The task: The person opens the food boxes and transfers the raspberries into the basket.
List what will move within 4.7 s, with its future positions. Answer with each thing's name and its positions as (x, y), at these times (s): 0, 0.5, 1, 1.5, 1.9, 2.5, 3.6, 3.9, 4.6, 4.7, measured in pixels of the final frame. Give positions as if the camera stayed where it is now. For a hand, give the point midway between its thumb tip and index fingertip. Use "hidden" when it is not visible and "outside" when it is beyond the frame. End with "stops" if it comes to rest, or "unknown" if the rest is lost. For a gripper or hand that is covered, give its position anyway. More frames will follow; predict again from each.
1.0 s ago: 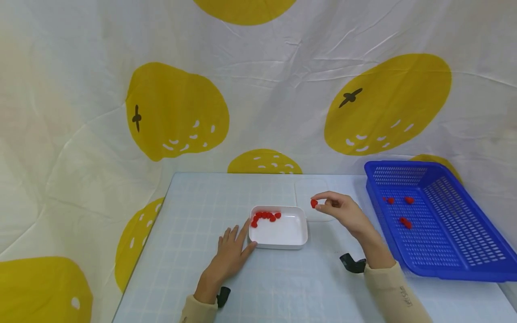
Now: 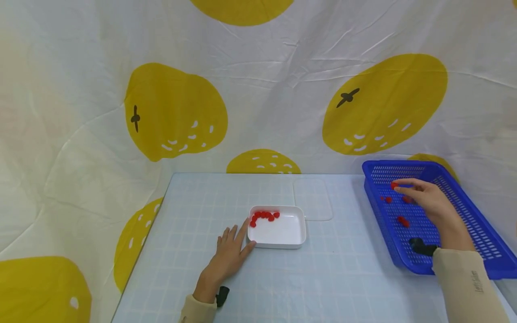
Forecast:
red raspberry: (394, 186) (391, 191) (380, 191) stops
right hand: (395, 186) (394, 194) (397, 174) (353, 176) (309, 189) (268, 207) (250, 223) stops

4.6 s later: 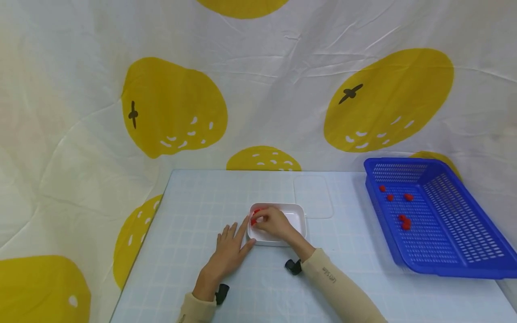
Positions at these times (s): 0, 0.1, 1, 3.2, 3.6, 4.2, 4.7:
red raspberry: (254, 222) (254, 220) (279, 205) (404, 201) stops
right hand: (251, 224) (251, 223) (279, 207) (404, 183) (379, 176) (314, 191) (283, 203)

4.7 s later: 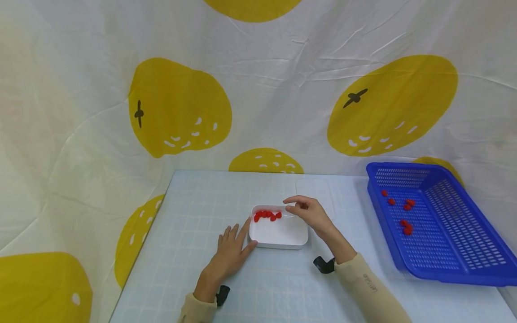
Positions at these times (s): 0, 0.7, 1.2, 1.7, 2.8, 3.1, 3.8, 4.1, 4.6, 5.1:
red raspberry: (273, 218) (273, 218) (273, 217) (273, 220) (270, 219) (273, 217) (289, 210) (305, 205) (342, 193) (388, 187)
right hand: (285, 206) (272, 214) (270, 218) (271, 225) (268, 220) (271, 217) (289, 211) (305, 204) (343, 193) (389, 187)

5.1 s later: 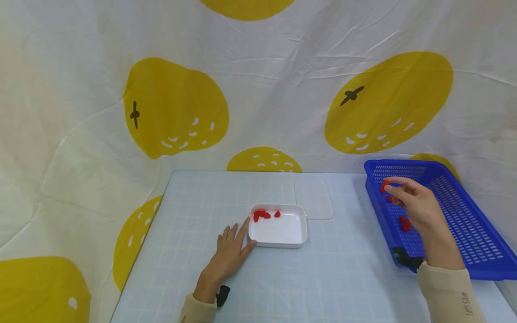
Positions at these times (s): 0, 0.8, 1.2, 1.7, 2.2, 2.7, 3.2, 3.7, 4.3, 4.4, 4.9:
red raspberry: (385, 184) (399, 190) (405, 198) stops
right hand: (387, 184) (400, 190) (400, 188) (377, 179) (322, 184) (282, 202) (268, 214) (265, 220) (265, 225) (265, 224) (271, 218)

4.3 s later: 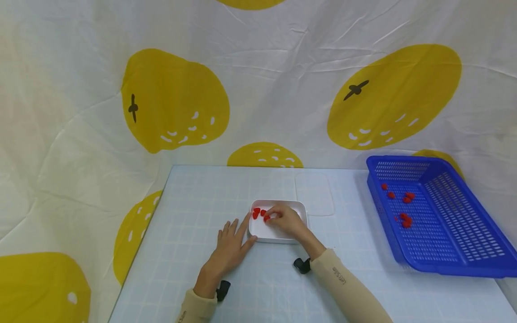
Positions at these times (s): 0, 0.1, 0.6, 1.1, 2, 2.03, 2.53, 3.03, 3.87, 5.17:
red raspberry: (267, 217) (266, 217) (272, 212) (283, 206) (313, 199) (315, 199) (339, 193) (383, 182) (401, 183) hidden
right hand: (265, 220) (265, 220) (271, 214) (282, 208) (315, 200) (317, 200) (341, 195) (385, 184) (404, 185) (300, 185)

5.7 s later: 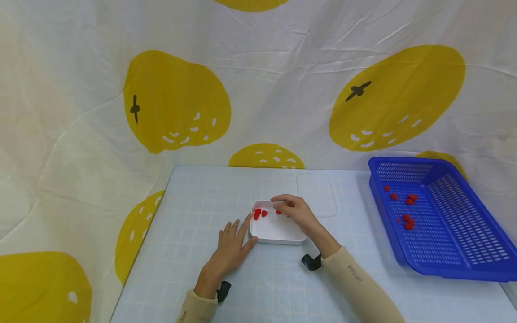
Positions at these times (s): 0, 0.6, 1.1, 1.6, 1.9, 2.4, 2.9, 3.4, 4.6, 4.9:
red raspberry: (264, 214) (264, 214) (265, 216) (265, 215) (265, 214) (268, 210) (277, 207) (288, 204) (381, 185) (405, 177)
right hand: (273, 204) (262, 212) (262, 219) (262, 218) (263, 215) (267, 211) (275, 208) (288, 204) (382, 186) (407, 179)

